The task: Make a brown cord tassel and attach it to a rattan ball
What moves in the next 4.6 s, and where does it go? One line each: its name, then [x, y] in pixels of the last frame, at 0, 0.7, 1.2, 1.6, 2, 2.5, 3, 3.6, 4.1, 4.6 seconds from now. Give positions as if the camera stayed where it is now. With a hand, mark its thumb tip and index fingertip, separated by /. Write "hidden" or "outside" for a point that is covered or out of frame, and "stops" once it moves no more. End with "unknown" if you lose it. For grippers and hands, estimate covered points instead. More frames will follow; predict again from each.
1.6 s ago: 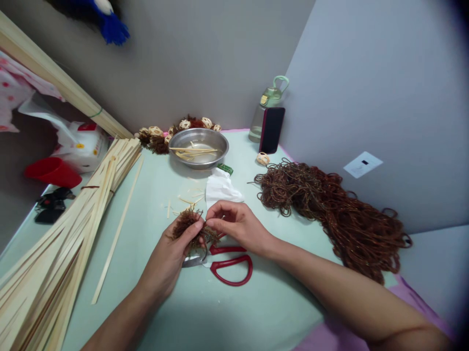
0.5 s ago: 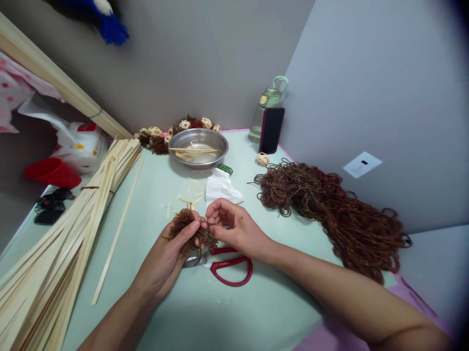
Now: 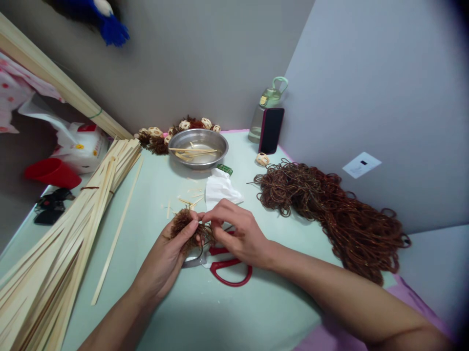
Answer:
small bundle of brown cord strands: [188, 229] [202, 231] [186, 226] [188, 233] [185, 229] [186, 232] [190, 231] [185, 229] [190, 232] [191, 231]
left hand: [200, 219]/[200, 217] [217, 228]/[213, 225] [199, 216]/[199, 216] [205, 220]/[201, 222] [199, 218]/[198, 219] [200, 220]/[199, 221] [202, 219]/[202, 217] [196, 219]/[194, 219] [198, 219]/[201, 218] [202, 221]/[204, 219]
right hand: [216, 224]/[205, 226] [221, 229]/[213, 227] [208, 225]/[209, 220] [203, 230]/[204, 231] [207, 231]/[209, 227] [202, 222]/[207, 230] [206, 220]/[211, 223] [216, 220]/[211, 222] [205, 219]/[210, 228] [204, 224]/[213, 235]

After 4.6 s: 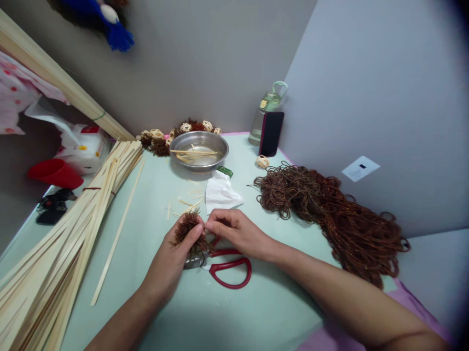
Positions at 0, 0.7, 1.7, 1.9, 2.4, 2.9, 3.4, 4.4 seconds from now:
left hand: [202, 223]/[204, 220] [203, 224]/[207, 223] [206, 223]/[206, 221] [212, 231]/[211, 230] [203, 222]/[201, 219] [199, 220]/[197, 219] [202, 222]/[202, 221] [203, 223]/[203, 224]
right hand: [204, 225]/[213, 236] [205, 229]/[205, 223] [205, 224]/[211, 218] [210, 214]/[214, 209] [208, 230]/[209, 234] [200, 238]/[206, 235] [205, 223]/[210, 226] [208, 234]/[206, 220]

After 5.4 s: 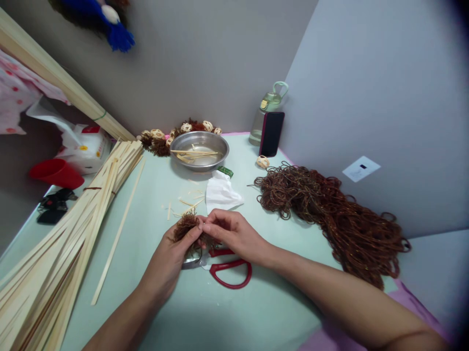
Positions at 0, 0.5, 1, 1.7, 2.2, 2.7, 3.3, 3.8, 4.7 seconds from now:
left hand: [205, 223]/[207, 223] [204, 221]/[208, 221] [202, 220]/[207, 222] [206, 225]/[206, 224] [200, 221]/[200, 221] [204, 224]/[201, 223] [205, 225]/[206, 224] [197, 218]/[198, 220] [210, 230]/[207, 228]
right hand: [203, 227]/[210, 233] [203, 226]/[209, 233] [210, 225]/[210, 227] [208, 228]/[207, 219] [208, 232]/[207, 219] [206, 224]/[207, 219] [209, 229]/[205, 218] [209, 233]/[204, 215] [211, 221]/[207, 206]

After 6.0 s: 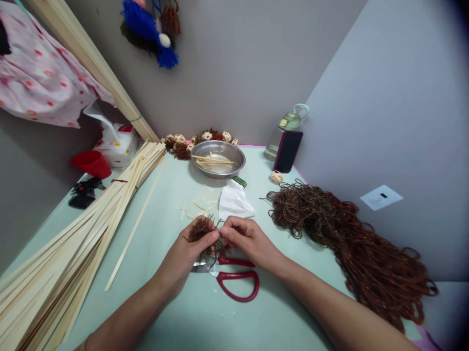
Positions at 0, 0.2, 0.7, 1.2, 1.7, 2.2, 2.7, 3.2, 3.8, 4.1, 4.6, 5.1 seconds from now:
right hand: [220, 228]/[228, 241] [221, 227]/[224, 232] [221, 236]/[222, 229] [218, 233]/[223, 225] [224, 238]/[223, 237] [239, 207]/[234, 217] [222, 226]/[224, 236] [219, 229]/[222, 234] [217, 233]/[223, 239] [224, 220]/[225, 228] [216, 234]/[221, 242] [226, 219]/[229, 239]

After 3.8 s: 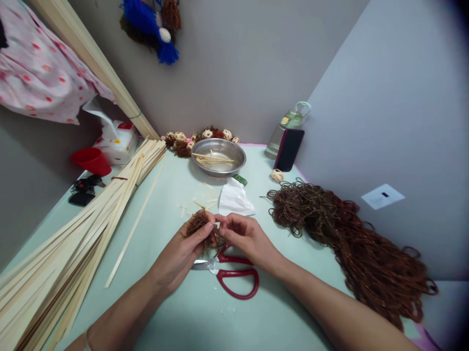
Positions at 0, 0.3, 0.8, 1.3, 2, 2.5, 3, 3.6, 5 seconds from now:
left hand: [215, 221]/[217, 226] [221, 230]/[222, 230] [216, 222]/[217, 225] [221, 229]/[217, 229] [221, 227]/[219, 229] [219, 227]/[219, 229] [216, 224]/[215, 226] [221, 230]/[219, 231] [219, 223]/[219, 232]
right hand: [217, 230]/[223, 237] [224, 218]/[225, 226] [216, 232]/[221, 240] [226, 217]/[229, 237] [221, 228]/[225, 233] [225, 238]/[225, 236] [222, 238]/[225, 239] [223, 222]/[226, 232] [220, 227]/[225, 230]

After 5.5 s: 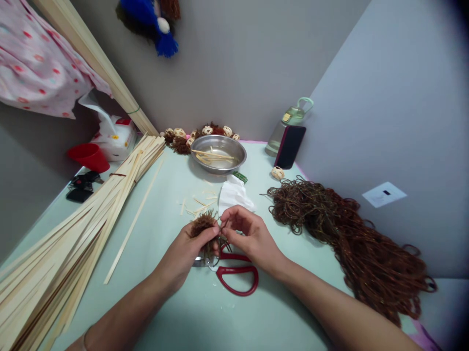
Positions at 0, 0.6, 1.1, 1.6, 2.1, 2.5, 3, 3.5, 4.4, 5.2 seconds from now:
small bundle of brown cord strands: [206, 232] [203, 226] [202, 224] [200, 224] [200, 222] [205, 230] [200, 221] [207, 228] [194, 223] [206, 230]
left hand: [222, 226]/[221, 231] [218, 219]/[219, 224] [218, 222]/[215, 216] [216, 220]/[215, 221] [214, 218]/[212, 215] [220, 225]/[219, 225] [213, 218]/[215, 209] [223, 228]/[223, 225] [211, 217]/[209, 218] [222, 227]/[220, 229]
right hand: [220, 229]/[222, 224] [220, 230]/[224, 222] [221, 226]/[228, 218] [220, 228]/[225, 221] [219, 227]/[225, 220] [220, 226]/[227, 219] [217, 232]/[221, 229] [228, 214]/[225, 210] [215, 234]/[218, 230] [220, 225]/[223, 222]

